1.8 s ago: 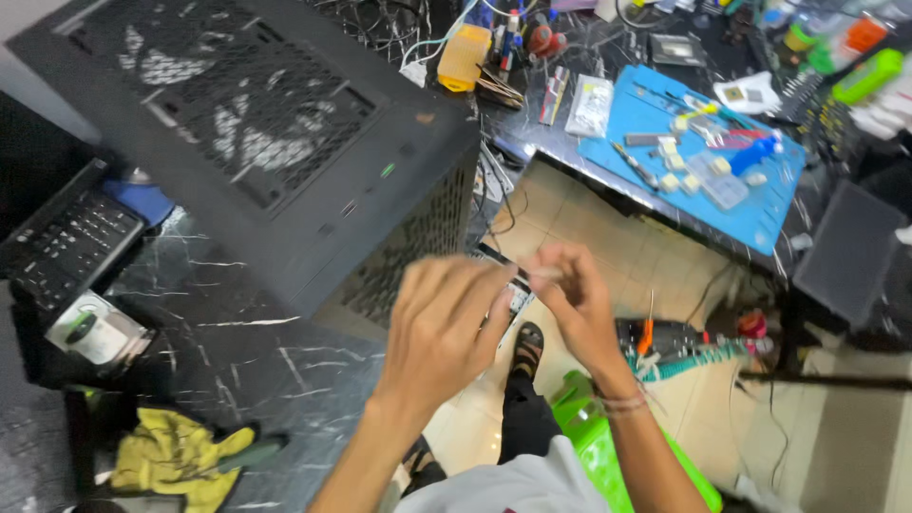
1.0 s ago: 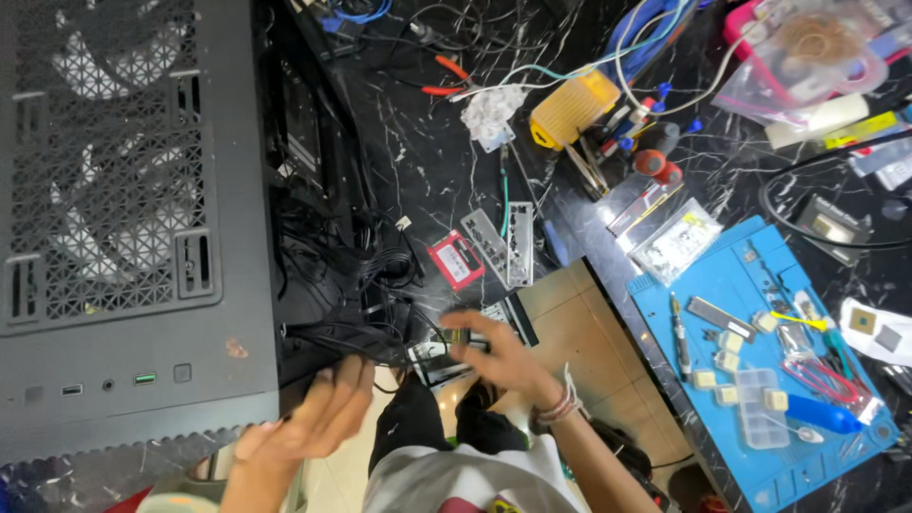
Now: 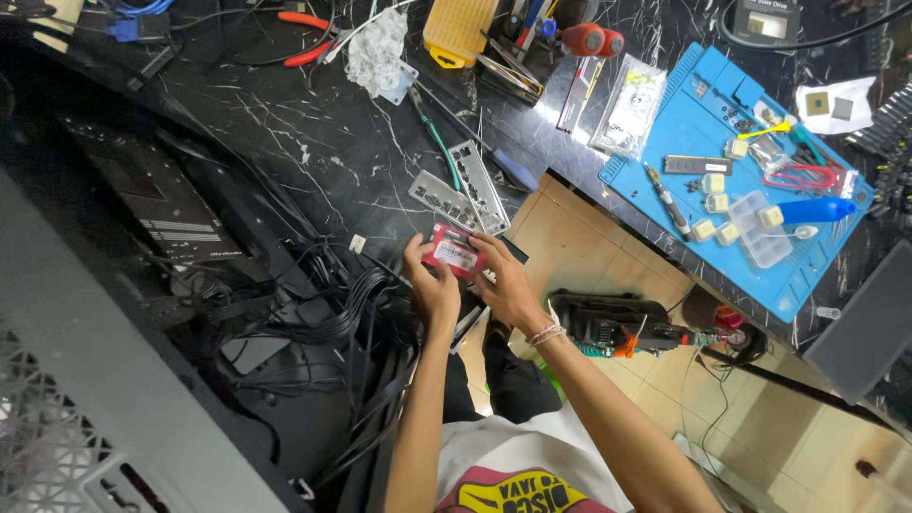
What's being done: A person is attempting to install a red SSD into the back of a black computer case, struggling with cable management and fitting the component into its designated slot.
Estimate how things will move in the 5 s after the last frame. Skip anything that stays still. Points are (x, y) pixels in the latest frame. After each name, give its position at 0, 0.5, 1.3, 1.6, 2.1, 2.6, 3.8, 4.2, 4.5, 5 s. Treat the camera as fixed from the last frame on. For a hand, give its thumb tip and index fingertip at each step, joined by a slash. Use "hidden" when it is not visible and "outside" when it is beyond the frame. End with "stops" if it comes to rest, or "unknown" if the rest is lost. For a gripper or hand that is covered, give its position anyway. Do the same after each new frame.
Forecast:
red SSD: (456, 252) (479, 247) (624, 215) (620, 225) (643, 229) (651, 218) (670, 204) (667, 206) (686, 205) (681, 214)
small precision screwdriver with yellow band: (667, 201) (667, 201) (666, 186) (667, 188) (689, 200) (697, 208) (727, 186) (717, 186) (716, 191) (705, 196)
left hand: (440, 263)/(420, 237) (452, 252)/(437, 229) (603, 208)/(596, 177) (600, 218)/(605, 199) (641, 197)/(635, 191) (643, 185)/(634, 193) (695, 154)/(680, 148) (691, 155)/(678, 150) (710, 157)/(693, 149) (703, 166)/(696, 161)
right hand: (476, 275)/(467, 239) (484, 272)/(499, 232) (661, 213)/(675, 195) (673, 199)/(677, 190) (693, 211)/(695, 199) (702, 221)/(702, 208) (738, 198)/(733, 189) (732, 203)/(725, 194) (727, 205)/(724, 193) (719, 211)/(710, 200)

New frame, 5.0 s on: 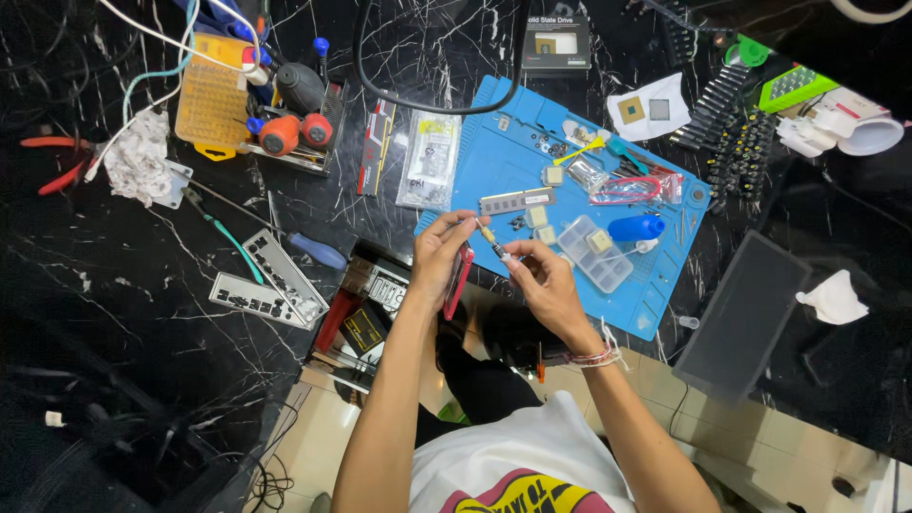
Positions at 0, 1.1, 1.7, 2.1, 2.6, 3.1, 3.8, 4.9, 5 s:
red SSD: (457, 282) (450, 293) (453, 287) (437, 279) (447, 276) (471, 282) (441, 280) (283, 355) (255, 357)
small precision screwdriver with yellow band: (497, 248) (498, 253) (501, 254) (504, 256) (507, 257) (508, 259) (502, 263) (338, 355) (314, 340)
left hand: (476, 223)/(477, 214) (460, 250)/(450, 237) (460, 243)/(459, 246) (456, 230)/(461, 230) (460, 228)/(470, 234) (465, 234)/(465, 238) (423, 228)/(452, 244) (256, 345)/(250, 323) (233, 353)/(223, 330)
right hand: (512, 261)/(505, 249) (511, 267)/(506, 253) (515, 269)/(511, 256) (520, 273)/(515, 259) (521, 272)/(516, 258) (523, 273)/(519, 259) (514, 276)/(510, 263) (353, 376)/(347, 358) (331, 356)/(324, 342)

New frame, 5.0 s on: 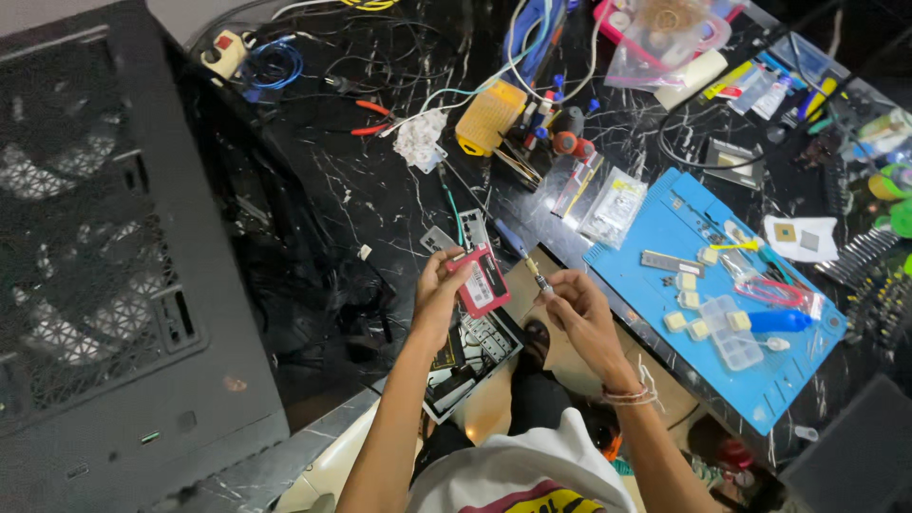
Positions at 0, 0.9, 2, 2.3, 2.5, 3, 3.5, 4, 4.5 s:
red SSD: (479, 281) (440, 194) (421, 233) (352, 202) (315, 241) (314, 253) (298, 257) (323, 235) (291, 262)
small precision screwdriver with yellow band: (540, 279) (451, 207) (389, 246) (392, 298) (398, 312) (403, 301) (393, 311) stops
left hand: (474, 268)/(461, 254) (470, 210)/(429, 193) (413, 240)/(410, 221) (404, 284)/(409, 276) (403, 298)/(412, 288) (404, 288)/(409, 274) (396, 297)/(402, 285) stops
right hand: (549, 295)/(545, 283) (466, 226)/(457, 213) (418, 225)/(401, 208) (372, 197)/(367, 176) (339, 234)/(334, 210) (336, 246)/(332, 225) (322, 249)/(317, 230) (337, 225)/(324, 202) (311, 260)/(313, 240)

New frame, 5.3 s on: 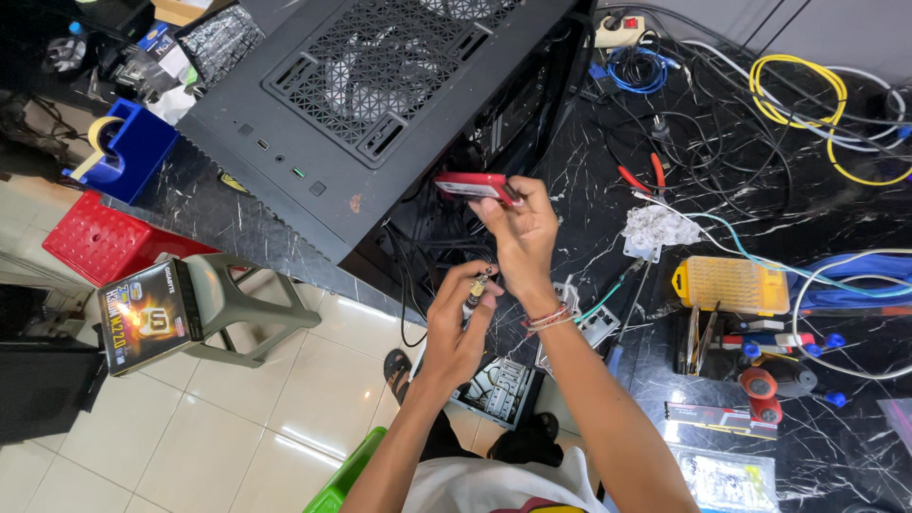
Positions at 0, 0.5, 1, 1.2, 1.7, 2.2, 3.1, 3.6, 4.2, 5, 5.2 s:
red SSD: (475, 187) (463, 188) (448, 188) (446, 191) hidden hidden hidden hidden hidden hidden hidden
small precision screwdriver with yellow band: (475, 294) (470, 297) (464, 295) (464, 302) (477, 308) (471, 307) (466, 312) (465, 314) (470, 312) (415, 330) (343, 344)
left hand: (486, 288)/(503, 291) (480, 292)/(496, 295) (475, 290)/(491, 296) (476, 298)/(492, 307) (490, 304)/(504, 308) (487, 305)/(499, 309) (479, 309)/(493, 318) (478, 310)/(491, 320) (488, 308)/(500, 323) (421, 344)/(443, 351) (348, 355)/(381, 361)
right hand: (486, 199)/(497, 187) (463, 202)/(464, 186) (449, 207)/(452, 191) (451, 205)/(440, 191) (448, 201)/(436, 186) (440, 217)/(427, 184) (439, 209)/(432, 175) (441, 217)/(424, 190) (487, 225)/(485, 222) (472, 363)/(458, 373) (393, 386)/(382, 404)

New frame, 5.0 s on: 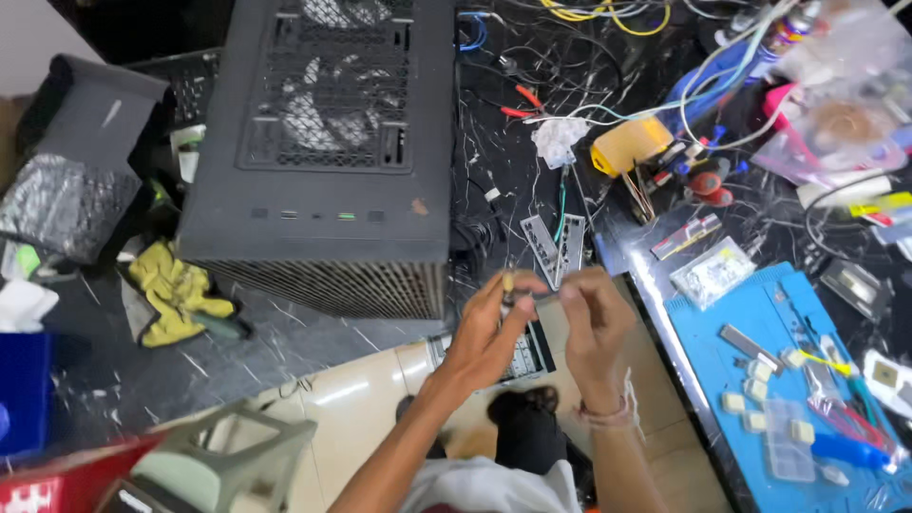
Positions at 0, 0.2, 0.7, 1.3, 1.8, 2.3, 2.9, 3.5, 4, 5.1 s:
red SSD: hidden hidden hidden hidden (383, 265) (383, 265) (401, 263) (327, 236) (258, 210) (482, 398)
small precision screwdriver with yellow band: (507, 291) (480, 331) (234, 385) (189, 280) (246, 239) (261, 228) (326, 226) (321, 225) (236, 213) (396, 412)
left hand: (523, 295)/(542, 289) (496, 332)/(522, 318) (237, 398)/(285, 365) (190, 285)/(218, 275) (240, 247)/(267, 240) (256, 235)/(283, 235) (317, 232)/(323, 245) (313, 231)/(325, 245) (232, 221)/(250, 236) (405, 426)/(412, 447)
right hand: (569, 281)/(560, 300) (541, 332)/(532, 361) (332, 377)/(345, 396) (256, 312)/(245, 301) (257, 294)/(253, 263) (273, 266)/(281, 251) (373, 269)/(379, 279) (360, 262)/(372, 263) (264, 230)/(282, 231) (487, 424)/(521, 398)

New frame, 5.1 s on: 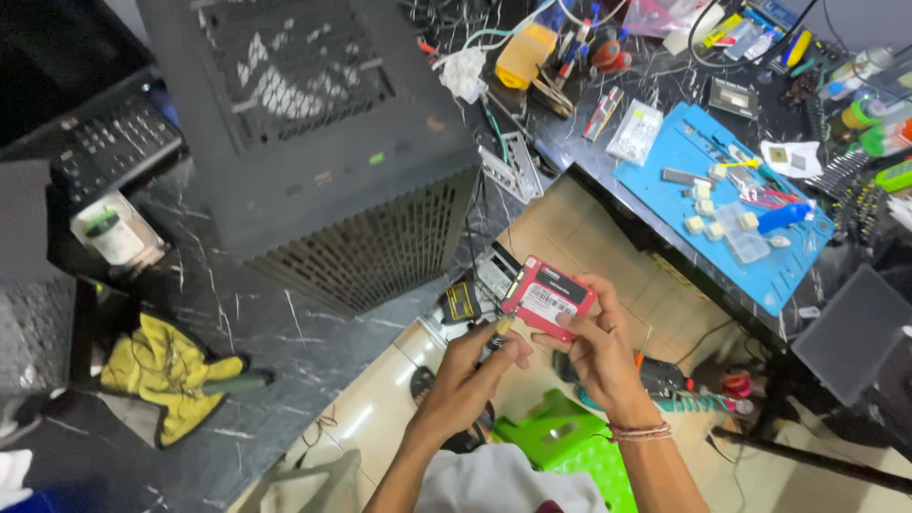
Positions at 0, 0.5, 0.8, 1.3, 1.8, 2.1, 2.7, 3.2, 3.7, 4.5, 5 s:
red SSD: (547, 299) (563, 192) (500, 97) (435, 92) (447, 96) (447, 100) (442, 123) (433, 99) (425, 96) (428, 107) (425, 144)
small precision screwdriver with yellow band: (496, 338) (538, 242) (534, 159) (514, 154) (517, 146) (523, 154) (527, 156) (524, 153) (520, 167) stops
left hand: (512, 342)/(524, 358) (553, 244)/(560, 261) (547, 151)/(560, 167) (520, 134)/(534, 146) (525, 128)/(532, 135) (529, 137)/(535, 141) (534, 138)/(539, 141) (533, 137)/(538, 141) (526, 153)/(535, 154) stops
right hand: (561, 318)/(576, 284) (559, 213)/(574, 188) (511, 109)/(506, 90) (445, 99)/(435, 92) (453, 107)/(446, 97) (455, 113)/(453, 105) (446, 124)/(428, 121) (440, 107)/(431, 94) (438, 106)/(443, 107) (439, 116)/(434, 120) (444, 142)/(436, 148)

